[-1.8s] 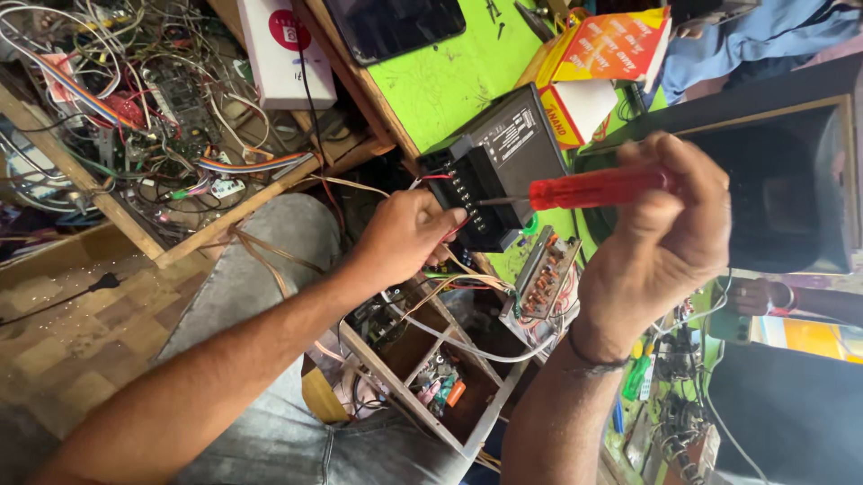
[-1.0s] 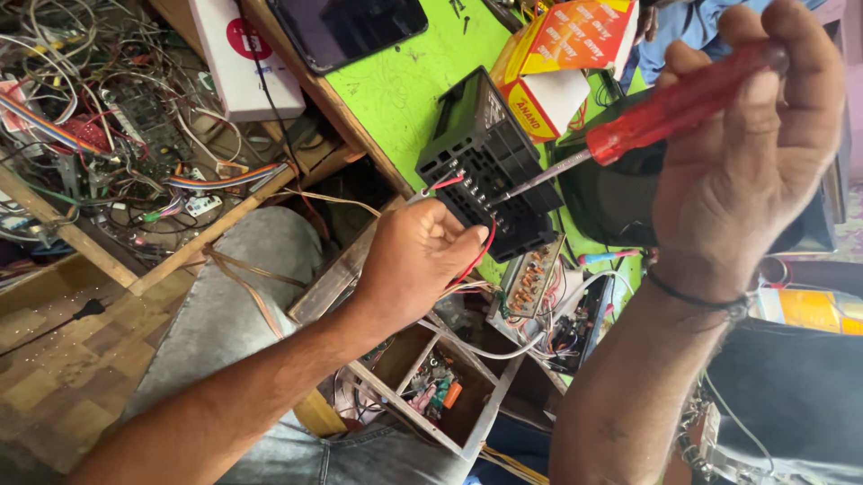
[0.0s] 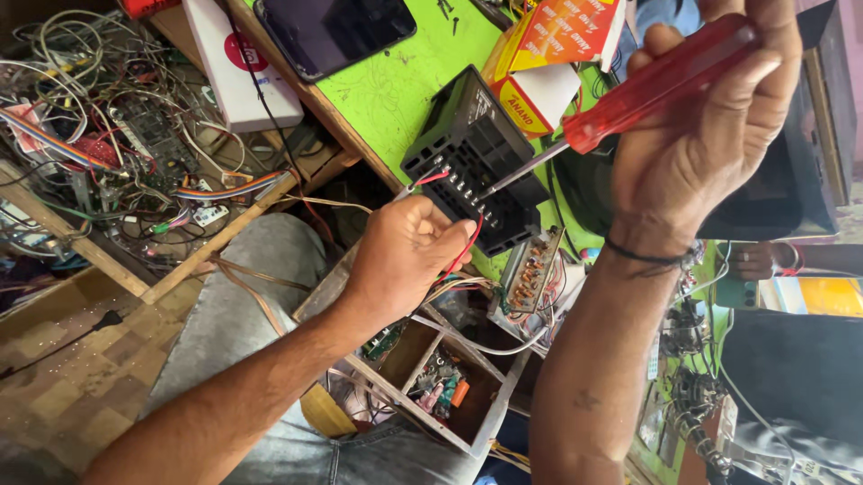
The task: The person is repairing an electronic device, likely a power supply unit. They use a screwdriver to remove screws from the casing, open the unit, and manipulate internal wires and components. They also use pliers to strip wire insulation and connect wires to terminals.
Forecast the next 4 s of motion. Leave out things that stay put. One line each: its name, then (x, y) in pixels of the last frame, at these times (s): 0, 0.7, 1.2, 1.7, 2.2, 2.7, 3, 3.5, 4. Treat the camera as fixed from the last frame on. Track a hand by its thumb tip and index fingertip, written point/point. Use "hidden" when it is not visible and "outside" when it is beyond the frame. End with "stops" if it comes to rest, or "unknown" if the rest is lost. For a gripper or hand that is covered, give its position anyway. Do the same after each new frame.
red-handled screwdriver: (623, 108) (613, 109) (577, 145) (533, 180) (531, 183) (534, 171) (537, 180) (531, 184) (527, 183)
black power supply unit: (475, 159) (469, 160) (457, 157) (453, 148) stops
red wire: (468, 248) (461, 249) (440, 244) (411, 241) stops
left hand: (471, 225)/(456, 242) (464, 230)/(451, 244) (444, 226)/(431, 241) (368, 252)/(361, 247) (310, 365)/(327, 345) (408, 226)/(400, 228) (424, 225)/(404, 226) stops
right hand: (751, 65)/(744, 18) (739, 82)/(735, 26) (693, 130)/(692, 59) (590, 194)/(606, 131) (590, 179)/(602, 134) (597, 163)/(612, 103) (604, 171)/(623, 122) (581, 176)/(606, 132) (563, 180)/(595, 135)

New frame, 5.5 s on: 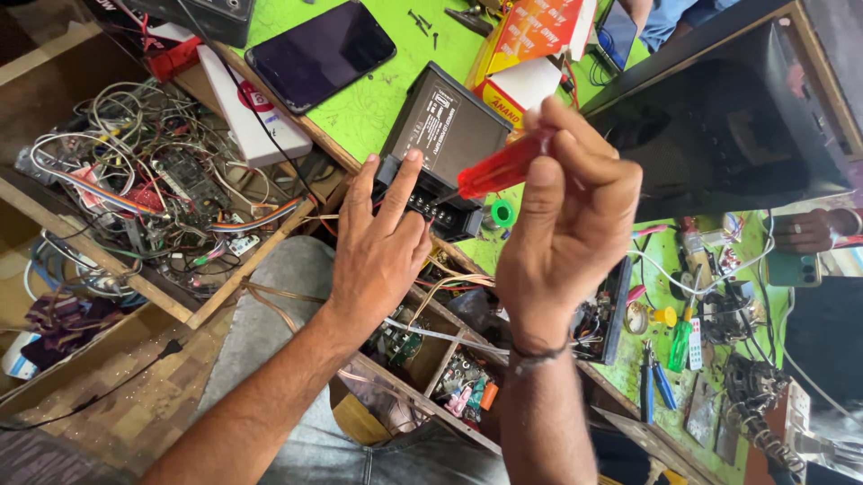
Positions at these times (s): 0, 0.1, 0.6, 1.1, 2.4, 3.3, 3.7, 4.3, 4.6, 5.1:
red-handled screwdriver: (496, 170) (489, 181) (487, 168) (505, 163) (489, 175) (708, 355) (691, 342) (702, 348) stops
cream twin wire lead: (438, 286) (438, 286) (438, 286) (438, 286) (438, 286) (438, 286) (430, 302) (437, 313) (431, 311) (437, 304)
left hand: (425, 224)/(405, 234) (425, 224)/(405, 234) (426, 221)/(407, 229) (425, 223)/(406, 229) (422, 218)/(405, 209) (382, 301)/(372, 286) (441, 338)/(440, 342) (450, 371)/(462, 346) (436, 361)/(452, 333) (344, 395)/(350, 374)
right hand: (520, 157)/(564, 152) (513, 150)/(562, 156) (509, 152)/(545, 146) (495, 164)/(566, 150) (505, 151)/(538, 151) (682, 350)/(707, 364) (673, 362)/(689, 354) (456, 393)/(447, 379) (441, 390)/(437, 387) (432, 431)/(438, 421)

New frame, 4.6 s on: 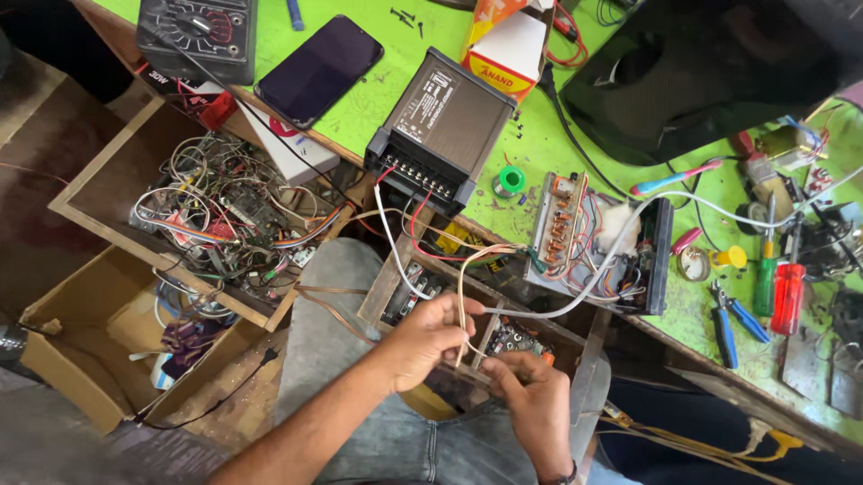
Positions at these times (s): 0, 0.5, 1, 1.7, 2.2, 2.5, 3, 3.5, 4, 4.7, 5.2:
long brown speaker wire: (334, 313) (334, 310) (379, 451) outside (432, 422) (437, 423) (446, 427) (455, 431) (456, 436) (429, 447) (429, 426)
left hand: (476, 333)/(490, 305) (400, 375)/(404, 356) (295, 354)/(278, 349) (478, 386)/(505, 406) (451, 379)/(445, 378) (444, 357)/(437, 356) (446, 406)/(439, 405) (465, 413)/(466, 412) (425, 382)/(431, 405) (450, 356)/(453, 356) (481, 343)/(485, 348)
right hand: (495, 365)/(492, 363) (488, 402)/(493, 392) outside (456, 440)/(471, 404) (535, 453)/(553, 405) outside outside unknown

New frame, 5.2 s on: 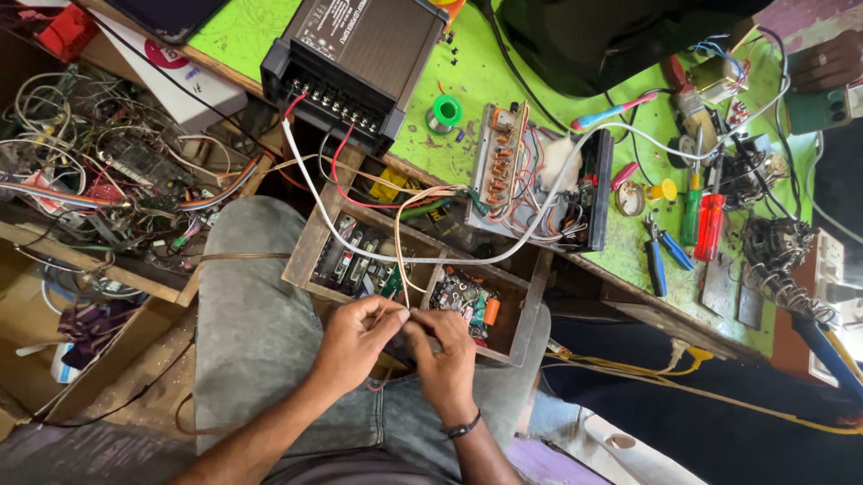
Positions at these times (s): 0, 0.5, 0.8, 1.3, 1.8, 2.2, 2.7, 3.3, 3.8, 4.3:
blue-handled pliers: (662, 252) (662, 252) (662, 252) (653, 245) (507, 360) (426, 394) (421, 399) (418, 422) (433, 415) (433, 409)
long brown speaker wire: (375, 387) (380, 392) (382, 388) (379, 415) (257, 414) (256, 415) (247, 418) (274, 402) stops
left hand: (424, 295)/(429, 301) (426, 304)/(434, 312) (425, 307)/(431, 310) (405, 357)/(413, 354) (429, 337)/(431, 337) (414, 358)/(416, 358) (413, 368)/(406, 366) (425, 358)/(429, 371) (421, 366)/(419, 364) (422, 371)/(421, 369)
right hand: (410, 329)/(420, 310) (414, 329)/(420, 318) (421, 325)/(421, 314) (638, 246)/(679, 224) (499, 361)/(508, 336) (413, 406)/(419, 356) (414, 416)/(412, 380) (420, 440)/(406, 394) (425, 426)/(430, 380) (419, 419)/(424, 373)

